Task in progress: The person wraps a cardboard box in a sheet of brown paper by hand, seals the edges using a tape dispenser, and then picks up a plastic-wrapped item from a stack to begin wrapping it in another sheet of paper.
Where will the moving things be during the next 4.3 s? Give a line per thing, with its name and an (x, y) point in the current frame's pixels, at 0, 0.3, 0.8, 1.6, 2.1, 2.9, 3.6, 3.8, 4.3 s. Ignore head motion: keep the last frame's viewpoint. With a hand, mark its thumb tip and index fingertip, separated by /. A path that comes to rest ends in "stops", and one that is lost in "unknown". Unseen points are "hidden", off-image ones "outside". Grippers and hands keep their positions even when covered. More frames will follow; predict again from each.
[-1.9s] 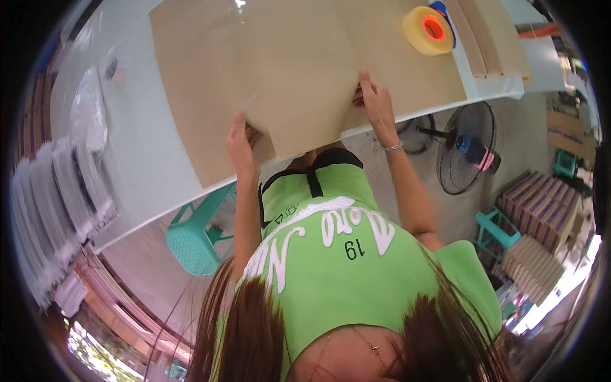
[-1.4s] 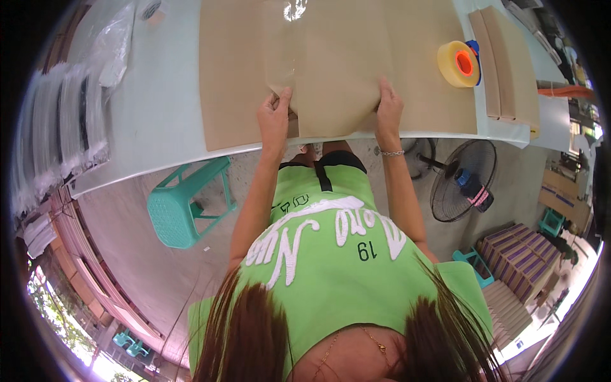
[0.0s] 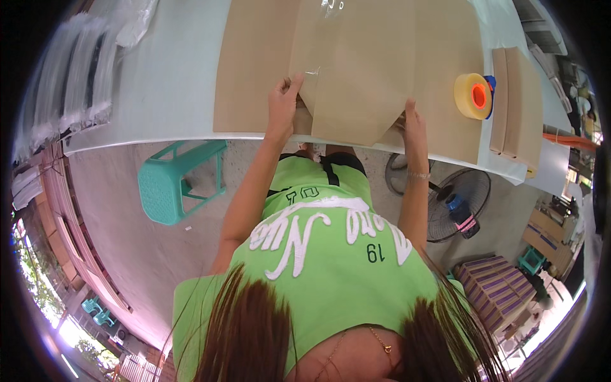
brown paper-wrapped package: (353, 57) (355, 59) (352, 63) (352, 65) (350, 49) (353, 46) stops
left hand: (299, 73)/(303, 80) (311, 96)/(311, 106) (323, 122)/(317, 129) (371, 25)/(371, 4) (349, 91)/(362, 59) (350, 111)/(359, 74) (350, 107)/(360, 72) (345, 108)/(357, 74) (308, 107)/(298, 59)
right hand: (400, 102)/(389, 112) (397, 106)/(384, 110) (375, 132)/(369, 143) (373, 6)/outside (358, 80)/(364, 47) (367, 114)/(364, 65) (370, 107)/(367, 62) (360, 100)/(354, 57) (376, 103)/(356, 62)

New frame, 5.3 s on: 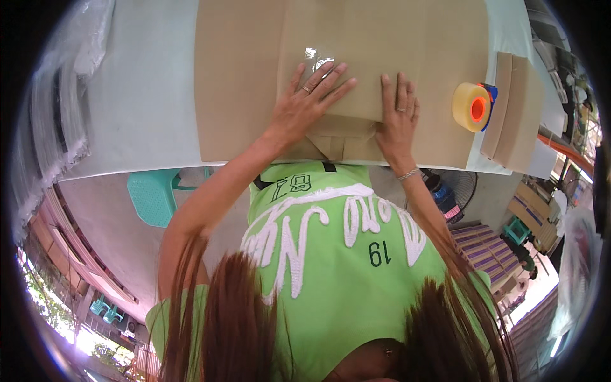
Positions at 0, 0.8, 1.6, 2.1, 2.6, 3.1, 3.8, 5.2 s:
left hand: (320, 101)/(353, 82) (313, 151)/(324, 117) (326, 121)/(325, 118) (330, 123)/(326, 121) (338, 119)/(336, 114) (352, 109)/(346, 104) (350, 110)/(342, 104) (339, 127)/(350, 103)
right hand: (373, 118)/(377, 78) (356, 114)/(340, 71) (366, 118)/(369, 79) (389, 127)/(410, 101) (364, 124)/(368, 112) (381, 124)/(394, 102) (383, 123)/(386, 110) (357, 95)/(364, 89)

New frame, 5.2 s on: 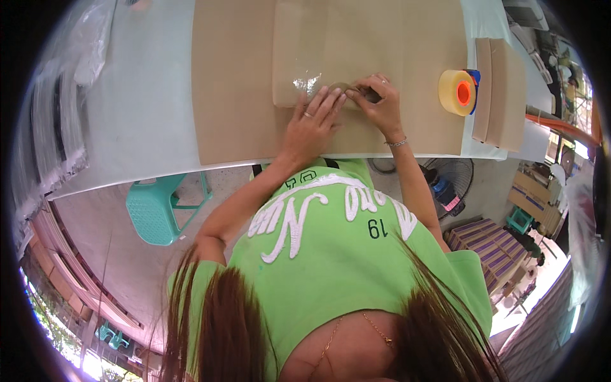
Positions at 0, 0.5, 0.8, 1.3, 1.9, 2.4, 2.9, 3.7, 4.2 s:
brown paper-wrapped package: (339, 46) (336, 41) (345, 47) (356, 54) (349, 39) (343, 33) (338, 35) (338, 28) (336, 25)
blue and orange tape dispenser with tape roll: (460, 93) (460, 93) (460, 93) (455, 81) (407, 78) (372, 99) (366, 99) (354, 94) (342, 95)
left hand: (336, 126)/(345, 99) (343, 126)/(343, 90) (348, 119)/(341, 85) (342, 107)/(338, 78) (328, 109)/(338, 79) (329, 100)/(319, 83) (299, 73)/(322, 72) (279, 71)/(281, 71) (273, 71)/(272, 72)
right hand: (350, 92)/(356, 86) (358, 94)/(356, 80) (462, 86)/(462, 74) (459, 86)/(463, 77) (414, 73)/(415, 37) (389, 105)/(372, 94) (387, 106)/(366, 100) (374, 114)/(347, 91) (337, 92)/(319, 84)

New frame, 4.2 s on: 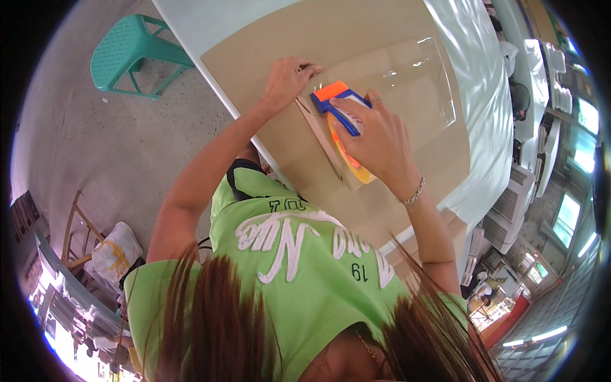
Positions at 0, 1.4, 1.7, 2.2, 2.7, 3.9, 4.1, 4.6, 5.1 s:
brown paper-wrapped package: (387, 95) (383, 102) (384, 103) (380, 114) (381, 116) (400, 115) (392, 114) (387, 107) (383, 104)
blue and orange tape dispenser with tape roll: (346, 126) (375, 174) (375, 177) (379, 204) (384, 210) (353, 103) (337, 71) (402, 203) (397, 208)
left hand: (319, 68)/(315, 69) (325, 123)/(302, 104) (330, 126)/(307, 105) (329, 126)/(305, 107) (332, 128)/(307, 111) (340, 131)/(315, 110) (330, 125)/(308, 104) (338, 113)/(346, 85) (292, 82)/(300, 66)
right hand: (343, 121)/(339, 105) (360, 156)/(358, 139) (364, 157)/(362, 139) (378, 210)/(380, 191) (382, 219)/(384, 201) (352, 107)/(360, 84) (337, 83)/(338, 56) (419, 218)/(429, 208) (400, 221)/(410, 224)

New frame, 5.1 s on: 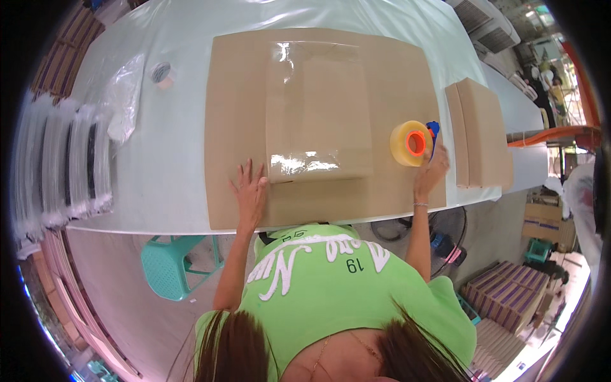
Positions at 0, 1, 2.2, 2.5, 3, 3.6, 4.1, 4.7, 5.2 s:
brown paper-wrapped package: (317, 113) (375, 81) (455, 184) (539, 168) (540, 136) (512, 131) (507, 131) (495, 134) (500, 139)
left hand: (265, 178)/(257, 163) (210, 180)/(187, 130) (355, 206)/(356, 187) (468, 181)/(460, 154) (507, 137)/(487, 114) (491, 141)/(470, 110) (494, 146)/(476, 117) (471, 131)/(462, 122) (196, 273)/(192, 266)
right hand: (424, 149)/(435, 138) (454, 173)/(430, 129) (423, 223)/(431, 202) (504, 204)/(501, 190) (530, 150)/(518, 145) (509, 137)/(504, 136) (512, 139)/(507, 138) (510, 146)/(516, 142) (506, 169)/(502, 161)

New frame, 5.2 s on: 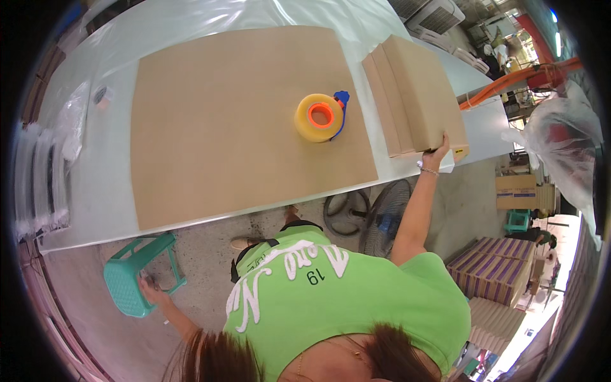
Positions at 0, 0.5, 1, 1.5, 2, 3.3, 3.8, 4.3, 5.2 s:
brown paper-wrapped package: (425, 95) (424, 97) (418, 120) hidden hidden hidden hidden hidden hidden
left hand: (140, 279)/(138, 274) (168, 244)/(169, 238) (166, 309)/(164, 306) (103, 295)/(98, 290) unknown
right hand: (446, 131)/(441, 125) (445, 135)/(437, 133) (232, 77)/(233, 67) (41, 193)/(39, 192) unknown

